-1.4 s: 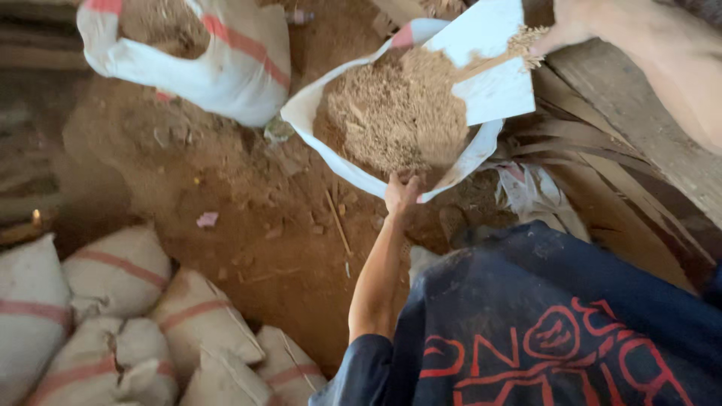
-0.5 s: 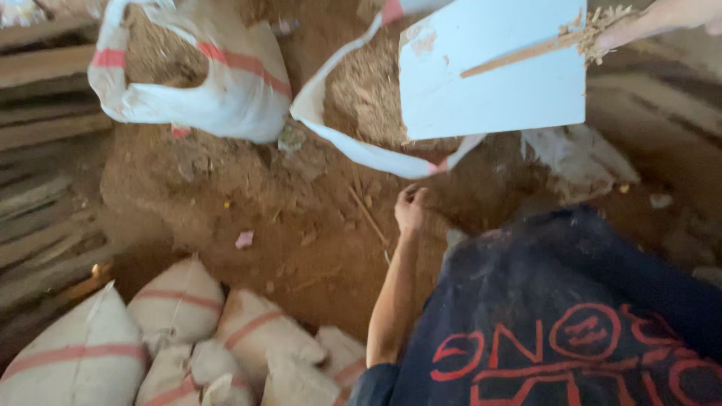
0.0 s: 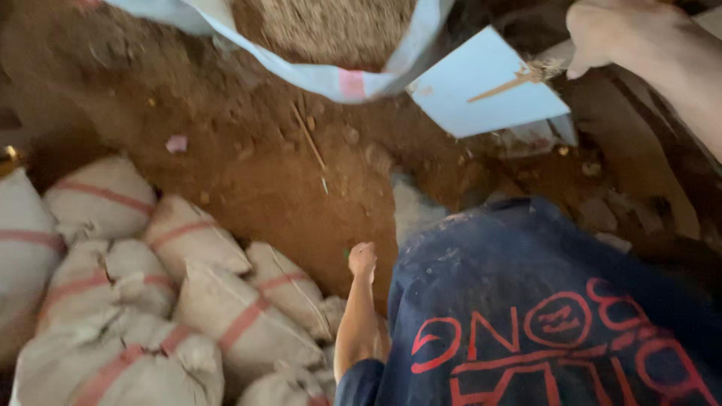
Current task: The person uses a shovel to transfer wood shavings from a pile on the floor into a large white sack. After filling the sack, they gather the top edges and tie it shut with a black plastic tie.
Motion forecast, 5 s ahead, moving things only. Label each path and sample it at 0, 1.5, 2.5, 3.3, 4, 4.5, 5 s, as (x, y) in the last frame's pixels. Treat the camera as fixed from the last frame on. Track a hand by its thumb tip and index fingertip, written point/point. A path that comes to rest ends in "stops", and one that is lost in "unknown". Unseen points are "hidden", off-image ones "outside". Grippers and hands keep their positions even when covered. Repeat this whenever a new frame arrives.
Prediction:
shovel with flat white blade: (490, 87) hidden hidden (436, 243) stops
open white sack of wood shavings: (327, 34) (396, 34) (402, 55) (394, 165) (404, 196) (370, 248) (366, 238)
small wooden block: hidden (417, 202) (417, 202) (417, 202) (417, 202) (417, 202) (366, 215)
left hand: (373, 242)/(374, 248) (287, 75)/(243, 88) (289, 98)/(299, 105) (376, 280)/(385, 280) (382, 300)/(389, 290) (372, 334)/(368, 327) (359, 332)/(359, 324)
right hand: (577, 73)/(591, 50) outside (527, 40)/(519, 31) (451, 113)/(453, 85) (422, 145)/(421, 108) (383, 277)/(354, 268) (374, 264)/(349, 244)

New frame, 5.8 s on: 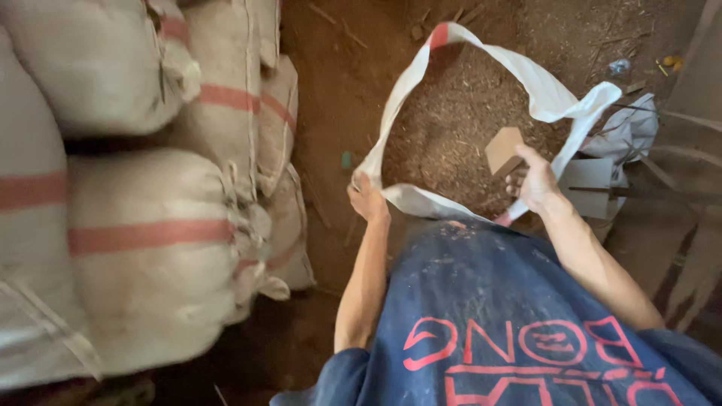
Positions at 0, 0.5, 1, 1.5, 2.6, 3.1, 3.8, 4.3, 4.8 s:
open white sack of wood shavings: (479, 126) (454, 128) (496, 124) (511, 143) (509, 189) stops
small wooden block: (504, 150) (458, 146) (463, 132) (535, 162) stops
black plastic tie strip: hidden hidden hidden hidden (296, 194) (296, 194) (291, 184) (336, 169) (489, 208)
left hand: (362, 173)/(358, 178) (384, 173)/(352, 182) (352, 171)/(367, 167) (370, 179)/(363, 183) (320, 196)/(311, 198) (279, 251)/(289, 243) (241, 262)/(254, 264) (275, 240)/(279, 228) (418, 325)/(420, 330)
right hand: (517, 147)/(510, 154) (460, 166)/(469, 139) (460, 155)/(454, 135) (415, 165)/(418, 139) (368, 162)/(364, 160) (297, 229)/(289, 216) (240, 221)/(244, 217) (273, 213)/(273, 207) (490, 307)/(482, 308)

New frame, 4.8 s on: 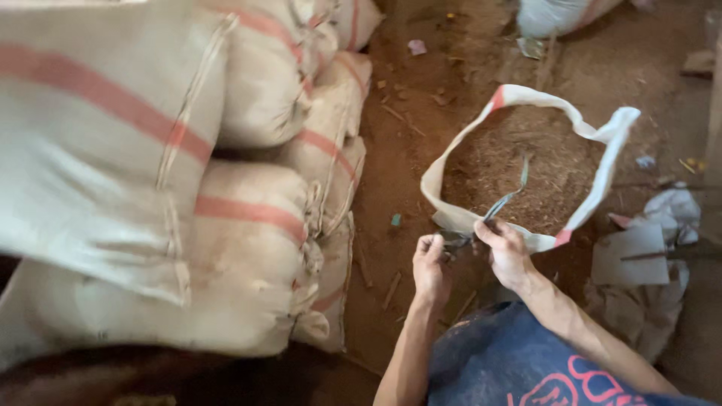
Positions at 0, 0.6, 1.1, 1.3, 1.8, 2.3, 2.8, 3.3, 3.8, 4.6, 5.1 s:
open white sack of wood shavings: (527, 167) (527, 167) (527, 167) (527, 167) (527, 167) (680, 231) (641, 214) (596, 202) (598, 184) (625, 218) (615, 219)
black plastic tie strip: (487, 217) (579, 268) (655, 331) (663, 328) (675, 317) (677, 297) (617, 270) (617, 270) (617, 270) (498, 249) (508, 270)
left hand: (438, 239)/(440, 242) (583, 240)/(600, 251) (664, 248)/(674, 271) (662, 231)/(673, 252) (678, 208)/(673, 241) (557, 211)/(550, 225) (507, 226)/(500, 233) (495, 218)/(506, 229) (514, 233)/(515, 248) (506, 246)/(507, 248) (509, 233)/(531, 258)
right hand: (480, 225)/(476, 228) (665, 272)/(650, 279) outside outside outside outside (574, 242)/(591, 222) (509, 252)/(516, 236) (497, 248)/(500, 243) (520, 264)/(517, 235) (513, 261)/(516, 259)

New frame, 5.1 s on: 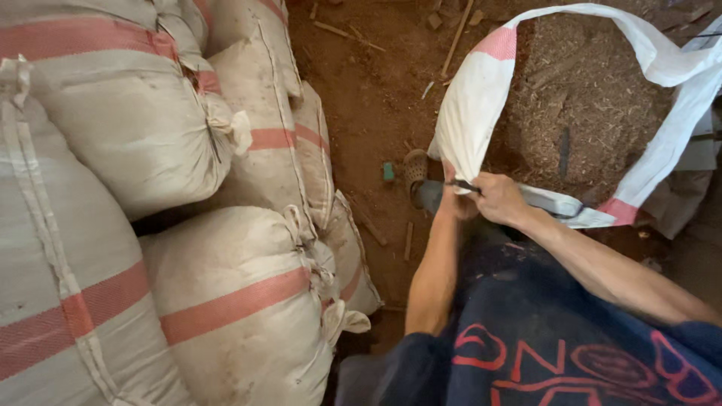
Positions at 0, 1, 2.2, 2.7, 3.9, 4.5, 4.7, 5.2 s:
open white sack of wood shavings: (564, 113) (599, 109) (590, 100) (582, 75) (596, 118) (598, 105) (599, 99) (604, 94)
black plastic tie strip: (472, 188) (571, 142) (506, 171) (522, 167) (572, 157) (526, 173) (521, 167) (530, 150)
left hand: (458, 157)/(490, 171) (505, 192)/(489, 196) (471, 155)/(507, 180) (512, 159)/(514, 169) (506, 173)/(495, 168) (515, 161)/(516, 168) (514, 160)/(517, 164) (518, 158)/(497, 158)
right hand: (472, 192)/(474, 188) (569, 155)/(568, 152) (518, 168)/(503, 161) (537, 173)/(518, 156) (512, 160)/(501, 151) (535, 179)/(527, 159) (531, 175)/(526, 161) (553, 123)/(552, 130)

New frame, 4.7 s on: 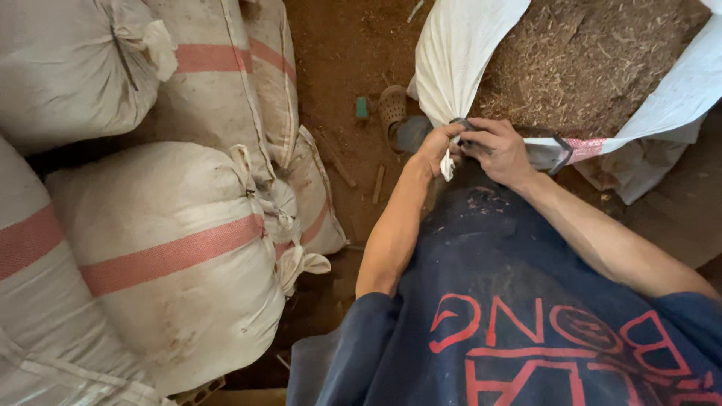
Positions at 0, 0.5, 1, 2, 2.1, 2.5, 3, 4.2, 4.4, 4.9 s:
open white sack of wood shavings: (564, 68) (563, 69) (561, 83) (574, 80) (576, 64) (597, 42) (597, 29) (598, 57) (589, 53) (590, 37)
black plastic tie strip: (469, 133) (480, 117) (461, 131) (469, 124) (470, 119) (482, 96) (493, 91) (471, 128) (470, 130) (485, 107)
left hand: (462, 125)/(464, 130) (462, 124)/(443, 120) (455, 126)/(451, 121) (475, 128)/(462, 115) (480, 123)/(466, 108) (474, 86)/(468, 89) (459, 71)/(452, 78) (469, 144)/(467, 113) (465, 145)/(464, 129) (465, 120)/(462, 113)
right hand: (467, 147)/(465, 130) (502, 89)/(501, 98) (465, 117)/(468, 113) (478, 120)/(474, 127) (482, 115)/(478, 120) (495, 95)/(494, 97) (533, 98)/(542, 105) (481, 126)/(484, 114) (485, 127)/(484, 118) (502, 105)/(504, 94)

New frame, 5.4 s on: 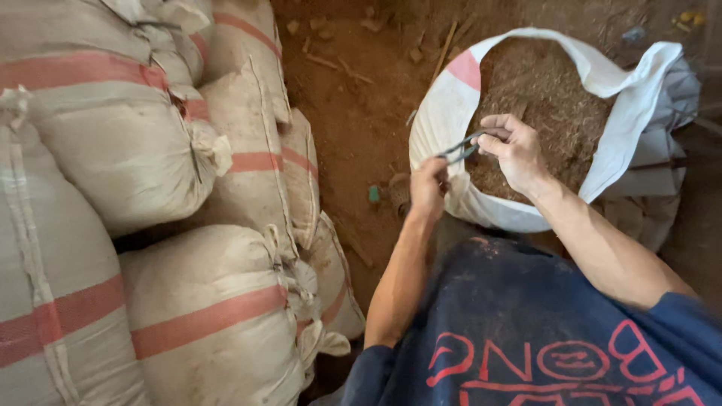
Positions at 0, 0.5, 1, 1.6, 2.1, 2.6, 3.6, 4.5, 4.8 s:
black plastic tie strip: (460, 149) (460, 119) (478, 94) (465, 97) (464, 99) (467, 106) (490, 123) (502, 128) (493, 125)
left hand: (443, 162)/(446, 161) (373, 122)/(384, 124) (469, 119)/(465, 108) (465, 97)/(465, 96) (457, 98)/(459, 93) (463, 110)/(462, 91) (477, 119)/(473, 104) (494, 137)/(482, 109) (482, 135)/(485, 117)
right hand: (484, 142)/(485, 129) (506, 95)/(507, 91) (485, 96)/(482, 80) (471, 109)/(473, 95) (474, 115)/(469, 109) (475, 120)/(475, 115) (494, 139)/(496, 129) (498, 144)/(504, 134) (500, 141)/(502, 131)

